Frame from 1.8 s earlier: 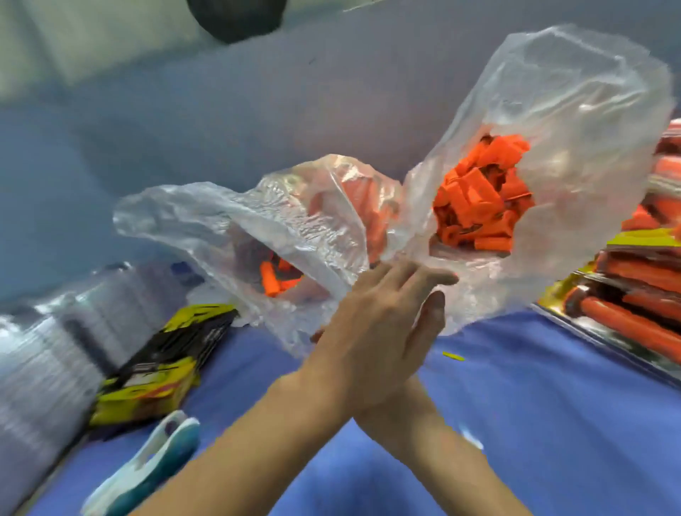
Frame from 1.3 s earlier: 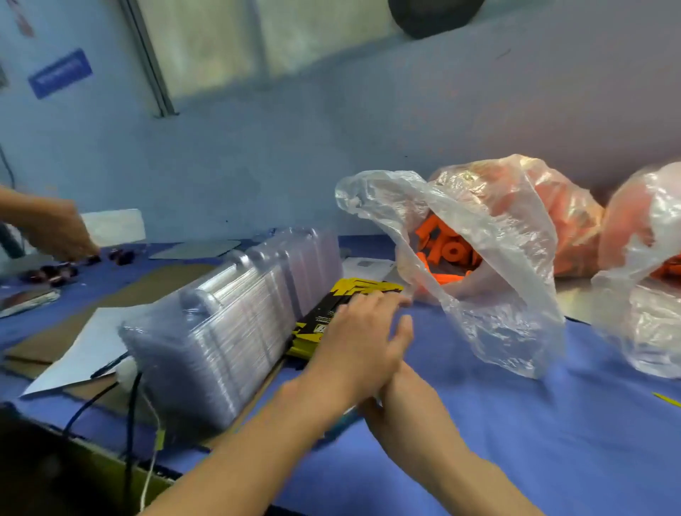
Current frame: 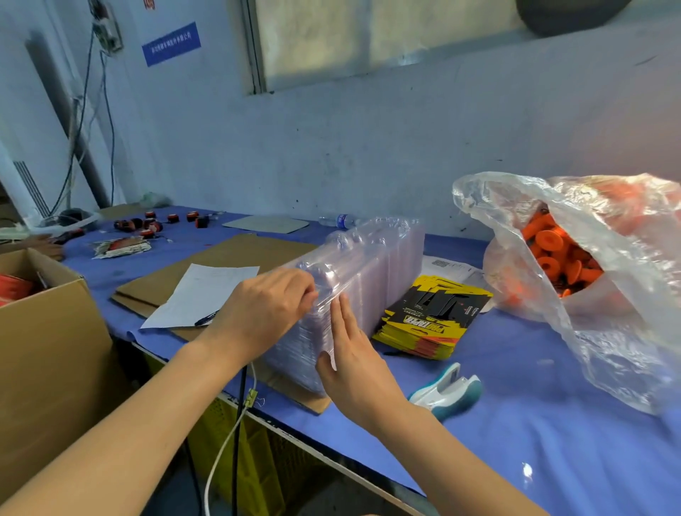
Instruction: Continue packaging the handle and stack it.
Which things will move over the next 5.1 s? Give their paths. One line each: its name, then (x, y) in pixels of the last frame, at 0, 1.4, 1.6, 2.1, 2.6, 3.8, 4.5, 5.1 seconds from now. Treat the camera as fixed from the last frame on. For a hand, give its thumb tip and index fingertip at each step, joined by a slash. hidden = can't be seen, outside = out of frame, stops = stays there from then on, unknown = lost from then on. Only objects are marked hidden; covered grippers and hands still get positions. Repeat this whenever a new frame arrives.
clear plastic clamshell: (335, 266) outside outside outside outside stops
black and yellow backing card: (435, 309) (435, 309) (435, 309) (435, 309) (435, 309) (436, 306) (441, 305) (363, 260)
left hand: (316, 291)/(304, 293) (469, 317)/(489, 330) (510, 353)/(508, 360) (526, 379)/(527, 383) (530, 380)/(525, 369) (456, 334)/(454, 336) (443, 305)/(443, 311) (291, 246)/(295, 255)
right hand: (321, 347)/(335, 292) outside outside outside outside outside (464, 335)/(465, 320) (477, 341)/(472, 336)

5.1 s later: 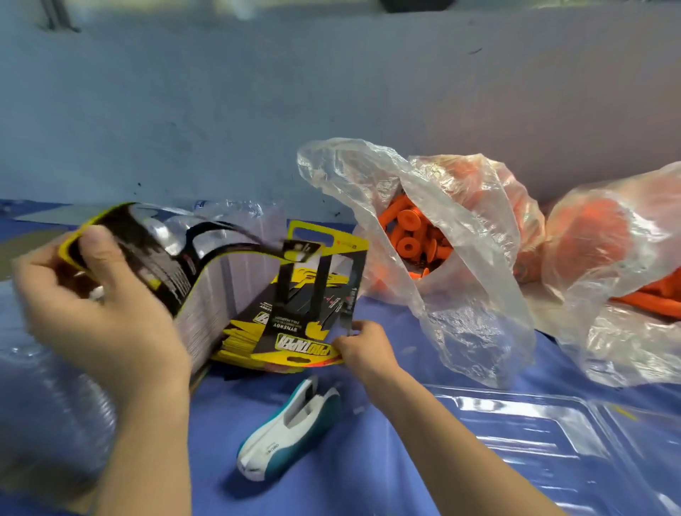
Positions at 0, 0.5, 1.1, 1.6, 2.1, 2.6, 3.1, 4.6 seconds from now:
clear plastic clamshell: (569, 452) (569, 452) (569, 452) (569, 452) (616, 484) (625, 483) stops
black and yellow backing card: (186, 255) (282, 251) (575, 353) (506, 437) (492, 461) (512, 470) (499, 461) (502, 465)
left hand: (3, 241)/(19, 256) (176, 231)/(189, 246) (490, 387)/(488, 364) (421, 368)/(452, 373) (429, 376)/(460, 379) (434, 381)/(437, 364) (384, 395)/(380, 380) (398, 408)/(396, 412)
right hand: (339, 340)/(334, 335) (364, 276)/(351, 291) (643, 321)/(613, 312) (659, 384)/(630, 373) (634, 424)/(606, 406) (608, 432)/(582, 411) (484, 447)/(460, 392) (609, 427)/(584, 409)

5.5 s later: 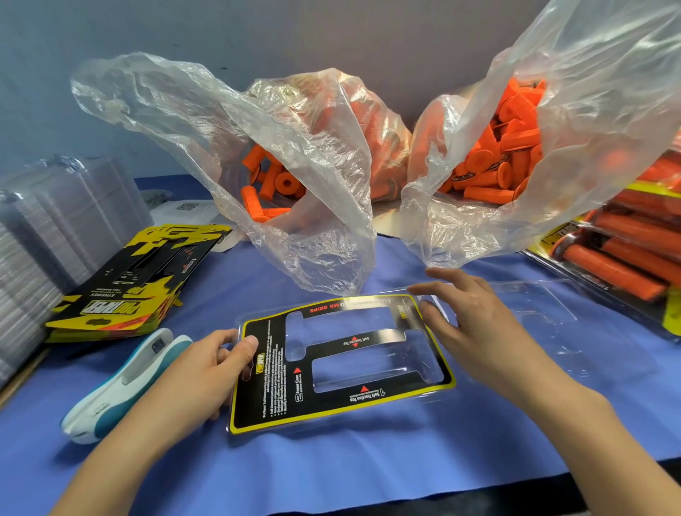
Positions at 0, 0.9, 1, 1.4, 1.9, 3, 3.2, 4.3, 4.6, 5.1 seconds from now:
orange handlebar grip: hidden hidden hidden hidden (266, 195) (319, 255) (325, 254) (339, 265) (339, 255) (326, 288)
left hand: (253, 335)/(251, 339) (266, 194)/(281, 199) (281, 175)/(293, 178) (275, 209)/(270, 209) (275, 217)/(267, 208) (301, 243)/(313, 223) (298, 246)/(320, 225) (331, 264)/(317, 254) (317, 259)/(315, 256) (274, 275)/(274, 304)
right hand: (421, 304)/(406, 292) (398, 254)/(378, 245) (400, 246)/(381, 240) (393, 231)/(376, 225) (386, 231)/(368, 226) (335, 274)/(311, 226) (334, 279)/(311, 239) (322, 285)/(307, 247) (329, 269)/(315, 219) (403, 248)/(386, 216)

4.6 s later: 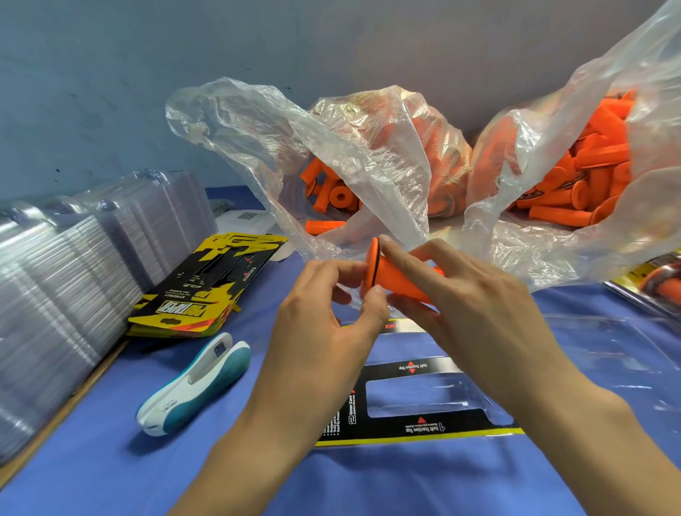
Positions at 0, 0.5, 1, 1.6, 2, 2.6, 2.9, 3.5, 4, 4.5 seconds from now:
orange handlebar grip: (406, 279) (384, 309) (398, 341) (399, 350) (397, 354) (401, 353) (398, 357) (395, 360) (395, 360) (400, 359)
left hand: (386, 282)/(383, 278) (334, 292)/(332, 321) (356, 318)/(345, 355) (357, 332)/(352, 371) (361, 333)/(335, 373) (414, 380)/(403, 320) (386, 376)/(386, 336) (371, 381)/(371, 327) (357, 391)/(352, 334) (336, 382)/(338, 343)
right hand: (394, 291)/(382, 240) (472, 273)/(454, 238) (463, 328)/(425, 291) (462, 347)/(421, 298) (440, 352)/(414, 334) (402, 361)/(391, 318) (408, 371)/(394, 335) (416, 370)/(400, 333) (420, 369)/(399, 332) (430, 366)/(404, 325)

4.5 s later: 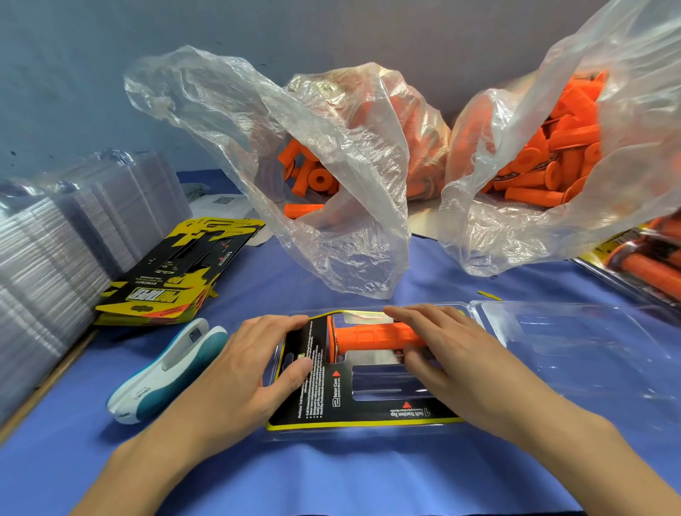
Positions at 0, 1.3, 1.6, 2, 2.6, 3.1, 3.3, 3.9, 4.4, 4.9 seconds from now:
orange handlebar grip: hidden hidden hidden hidden (517, 139) (555, 131) (519, 199) (411, 235) (371, 246) (358, 222)
left hand: (313, 362)/(315, 324) (464, 240)/(471, 217) (551, 196)/(558, 196) (531, 173)/(521, 177) (528, 154)/(521, 150) (550, 122)/(545, 119) (506, 182)/(496, 179) (388, 243)/(372, 233) (308, 236)/(309, 227) (369, 236)/(362, 188)
right hand: (406, 342)/(381, 304) (517, 234)/(497, 216) (568, 215)/(550, 198) (583, 201)/(573, 189) (601, 206)/(583, 191) (587, 190)/(577, 188) (543, 171)/(526, 174) (447, 203)/(424, 206) (378, 264)/(372, 233) (343, 263)/(336, 225)

